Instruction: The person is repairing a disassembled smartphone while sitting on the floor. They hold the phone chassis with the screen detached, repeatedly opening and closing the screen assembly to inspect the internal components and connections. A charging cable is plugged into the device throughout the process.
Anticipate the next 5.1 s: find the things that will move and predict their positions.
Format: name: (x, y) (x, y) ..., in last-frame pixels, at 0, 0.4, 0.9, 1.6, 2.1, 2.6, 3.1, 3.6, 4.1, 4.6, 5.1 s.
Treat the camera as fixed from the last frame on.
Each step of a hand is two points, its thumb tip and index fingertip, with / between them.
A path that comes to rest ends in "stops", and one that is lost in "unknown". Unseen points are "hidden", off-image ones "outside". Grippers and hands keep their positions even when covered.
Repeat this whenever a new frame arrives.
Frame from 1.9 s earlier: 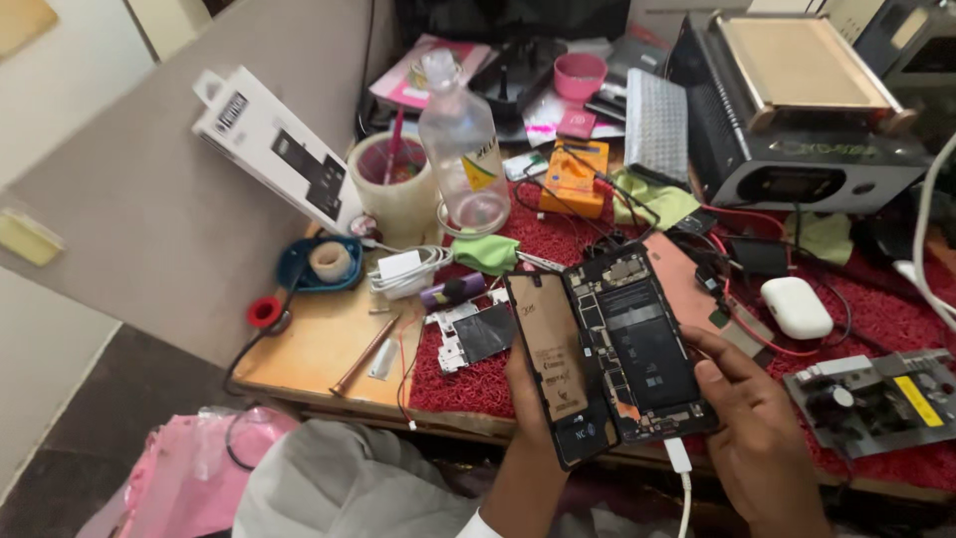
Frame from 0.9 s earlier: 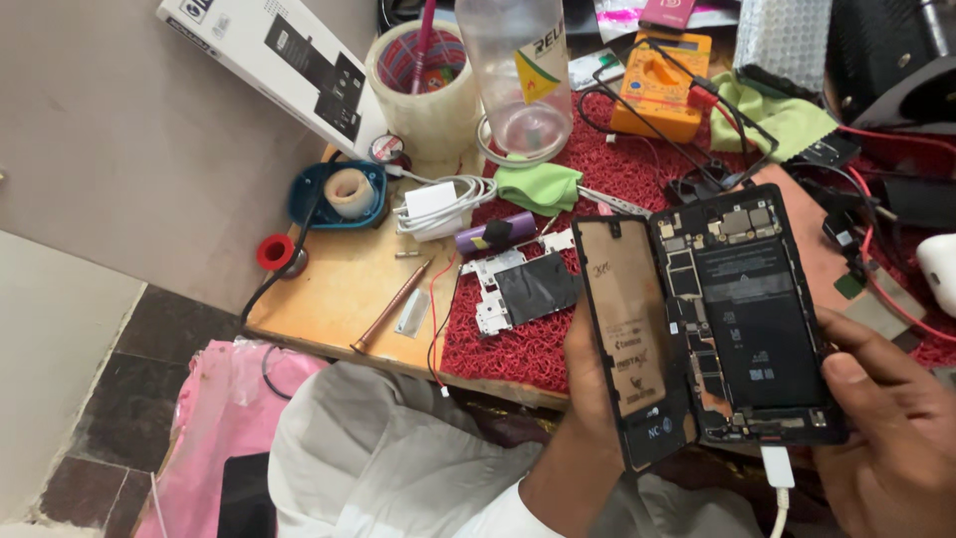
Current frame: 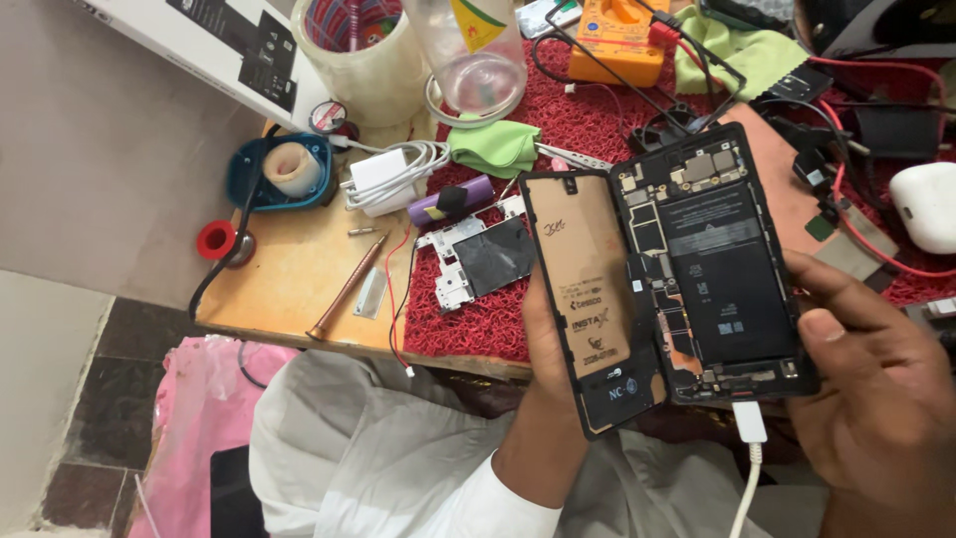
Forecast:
black smartphone with loose screen: (680, 279) (670, 276) (659, 277) (672, 276) (674, 275) (682, 268) (684, 258) (692, 247) (637, 252) (614, 265) (608, 269)
white charging cable: (756, 456) (754, 450) (749, 446) (751, 445) (753, 446) (756, 433) (755, 423) (758, 421) (720, 475) (702, 437) (688, 445)
left hand: (539, 254)/(616, 222) (539, 255)/(618, 224) (541, 251)/(618, 217) (548, 242)/(634, 215) (551, 239)/(656, 213) (571, 214)/(680, 194) (582, 196)/(694, 189) (579, 189)/(693, 172) (565, 195)/(681, 186) (531, 189)/(627, 169) (520, 198)/(637, 166)
right hand: (815, 314)/(771, 260) (776, 324)/(765, 252) (760, 327)/(756, 253) (773, 321)/(766, 255) (748, 316)/(767, 247) (696, 256)/(721, 185) (688, 241)/(717, 190) (732, 245)/(759, 187) (662, 278)/(689, 229) (732, 345)/(727, 295) (670, 365)/(684, 289)

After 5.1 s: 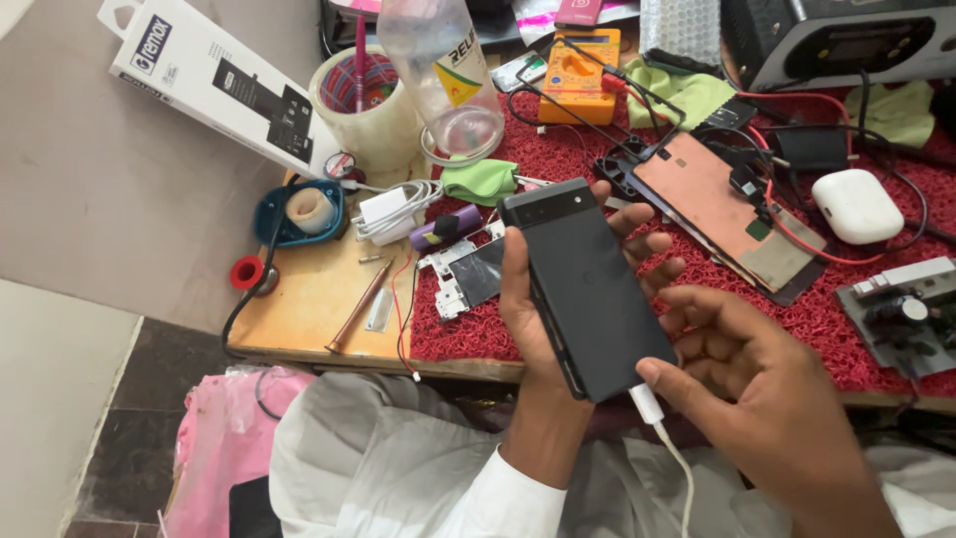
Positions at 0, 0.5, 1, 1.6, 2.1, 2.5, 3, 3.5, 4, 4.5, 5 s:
black smartphone with loose screen: (586, 290) (578, 302) (586, 305) (598, 294) (605, 295) (602, 293) (601, 291) (601, 293) (621, 294) (618, 302) (603, 310)
white charging cable: (669, 444) (638, 494) (629, 504) (677, 476) (701, 402) (692, 396) (690, 389) (702, 473) (718, 451) (700, 432) (657, 431)
left hand: (504, 232)/(600, 199) (484, 254)/(608, 172) (502, 248)/(623, 172) (494, 238)/(628, 173) (530, 227)/(604, 222) (517, 240)/(607, 246) (521, 252)/(604, 249) (532, 248)/(614, 248) (537, 239)/(626, 241) (520, 252)/(629, 191) (517, 259)/(636, 203)
right hand: (650, 373)/(658, 305) (628, 423)/(647, 345) (629, 449)/(644, 347) (681, 416)/(679, 339) (669, 409)/(672, 324) (668, 406)/(664, 322) (659, 394)/(650, 321) (656, 400)/(651, 312) (690, 379)/(658, 296) (637, 408)/(666, 308) (563, 403)/(661, 264)

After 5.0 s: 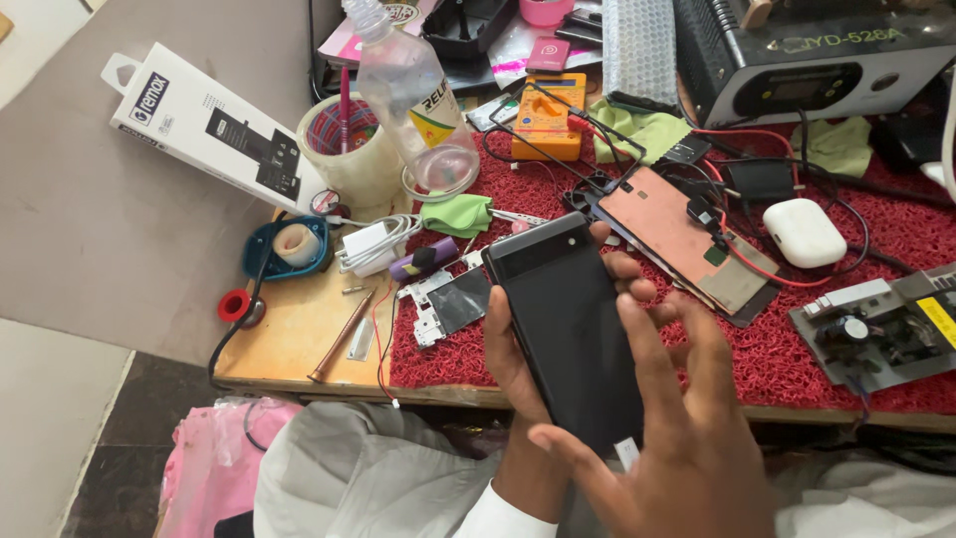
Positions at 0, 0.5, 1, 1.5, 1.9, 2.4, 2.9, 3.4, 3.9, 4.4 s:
black smartphone with loose screen: (575, 338) (584, 332) (586, 334) (589, 335) (600, 334) (623, 325) (647, 310) stops
white charging cable: (629, 454) (646, 525) (646, 529) (660, 510) (670, 496) (682, 481) (703, 471) (721, 466) stops
left hand: (493, 290)/(602, 236) (518, 305)/(629, 247) (519, 303)/(630, 259) (524, 305)/(634, 260) (540, 296)/(633, 245) (592, 256)/(635, 254) (567, 242)/(647, 231) (553, 251)/(637, 240) (557, 257)/(633, 247) (561, 259)/(647, 252)
right hand: (540, 428)/(626, 293) (536, 396)/(604, 263) (539, 395)/(593, 281) (545, 388)/(616, 274) (565, 380)/(621, 271) (644, 334)/(648, 261) (698, 303)/(705, 231) (700, 293)/(702, 240) (702, 298)/(707, 240) (652, 302)/(712, 236)

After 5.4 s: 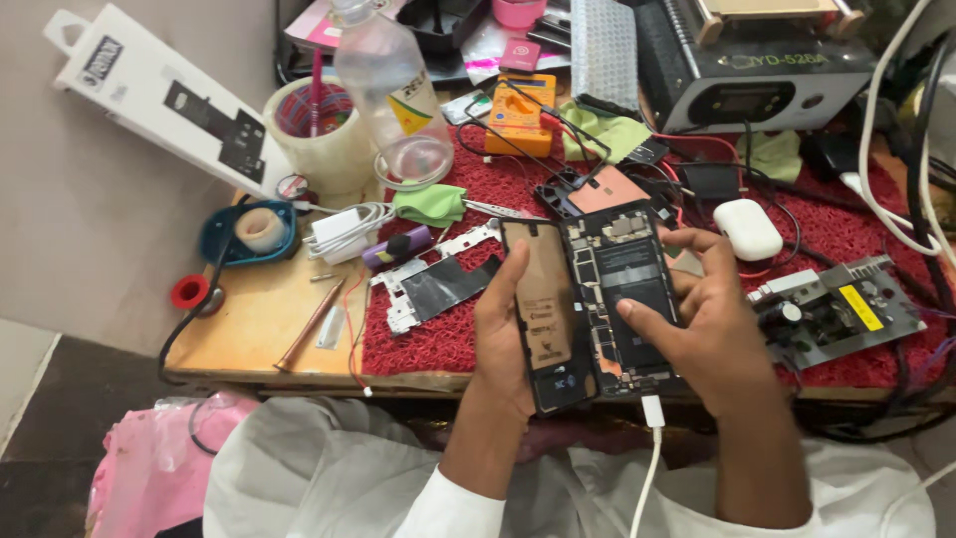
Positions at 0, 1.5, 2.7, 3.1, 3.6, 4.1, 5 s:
black smartphone with loose screen: (600, 306) (597, 312) (597, 312) (599, 312) (600, 310) (611, 305) (620, 295)
white charging cable: (657, 447) (667, 453) (667, 453) (667, 453) (662, 451) (674, 444) (680, 435)
left hand: (517, 246)/(583, 237) (513, 262)/(579, 249) (513, 263)/(589, 251) (514, 263)/(587, 251) (512, 262)/(574, 250) (529, 251)/(597, 242) (542, 244)/(604, 235)
right hand: (622, 307)/(659, 240) (632, 300)/(651, 255) (634, 298)/(650, 255) (635, 298)/(652, 255) (638, 288)/(645, 244) (641, 224)/(644, 242) (642, 222)/(648, 229)

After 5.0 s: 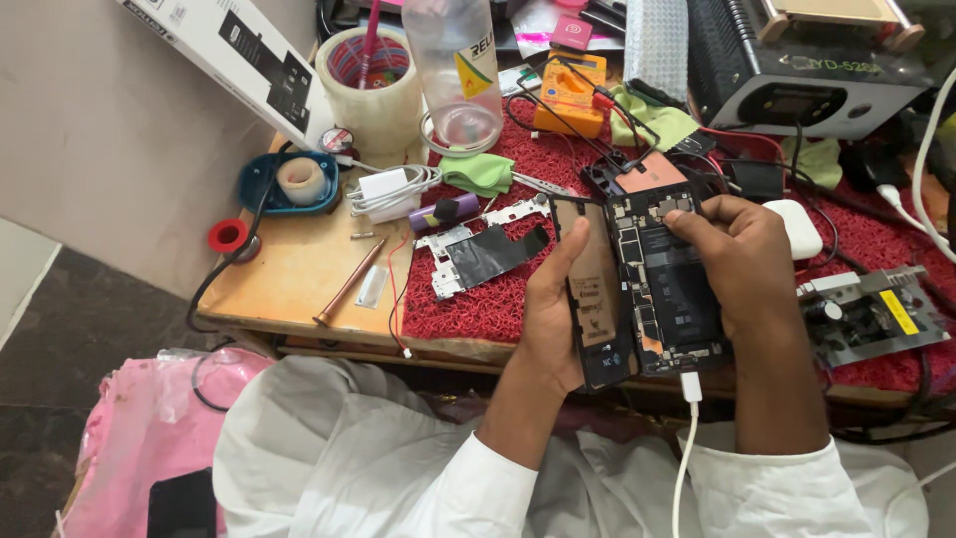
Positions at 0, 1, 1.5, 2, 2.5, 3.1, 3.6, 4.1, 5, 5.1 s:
black smartphone with loose screen: (645, 284) (645, 283) (641, 283) (634, 287) (625, 288) (623, 289) (623, 290) (621, 292) (638, 292) (637, 293)
white charging cable: (693, 424) (700, 423) (705, 420) (700, 421) (691, 444) (694, 440) (695, 429) (695, 428) (681, 442) (681, 442)
left hand: (577, 225)/(640, 222) (579, 228)/(639, 225) (578, 225)/(641, 221) (574, 223)/(645, 228) (566, 224)/(642, 234) (565, 227)/(638, 233) (567, 226)/(643, 231) (565, 231)/(628, 232) (566, 235)/(634, 241) (566, 234)/(637, 242)
right hand: (672, 215)/(676, 222) (674, 212)/(670, 216) (667, 219)/(679, 204) (671, 291)/(673, 256) (656, 305)/(634, 280) (657, 302)/(641, 274) (646, 274)/(681, 220) (642, 269)/(675, 235) (653, 273)/(702, 243) (654, 273)/(704, 241)

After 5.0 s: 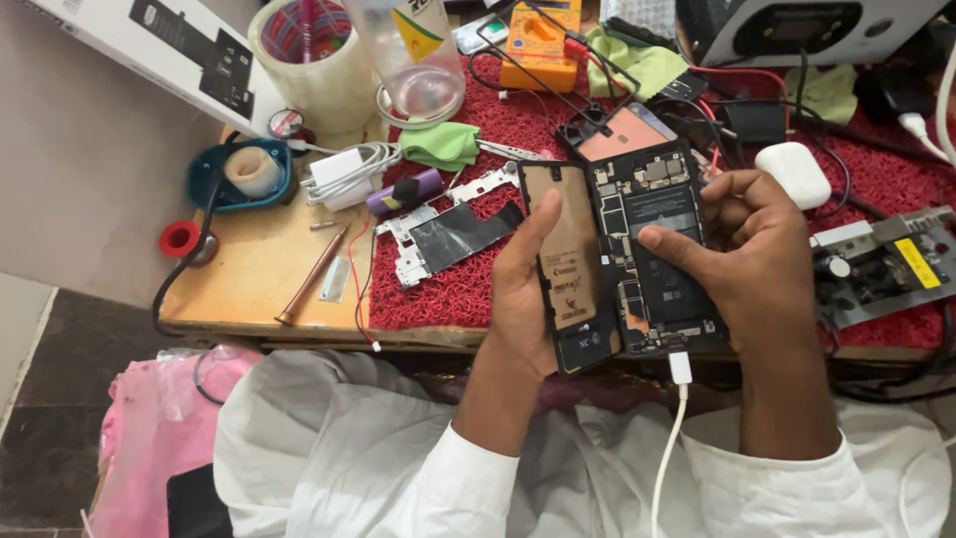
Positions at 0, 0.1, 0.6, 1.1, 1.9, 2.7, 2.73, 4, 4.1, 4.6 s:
left hand: (547, 199)/(622, 200) (546, 198)/(624, 201) (543, 200)/(623, 195) (544, 199)/(625, 195) (545, 199)/(622, 194) (542, 197)/(623, 194) (542, 197)/(623, 194) (541, 201)/(616, 196) (541, 200)/(617, 195) (535, 200)/(606, 187)
right hand: (647, 232)/(700, 194) (648, 231)/(703, 192) (656, 225)/(700, 196) (659, 224)/(700, 197) (663, 220)/(702, 194) (664, 219)/(703, 196) (664, 219)/(703, 196) (659, 223)/(698, 198) (658, 224)/(698, 198) (669, 247)/(700, 208)

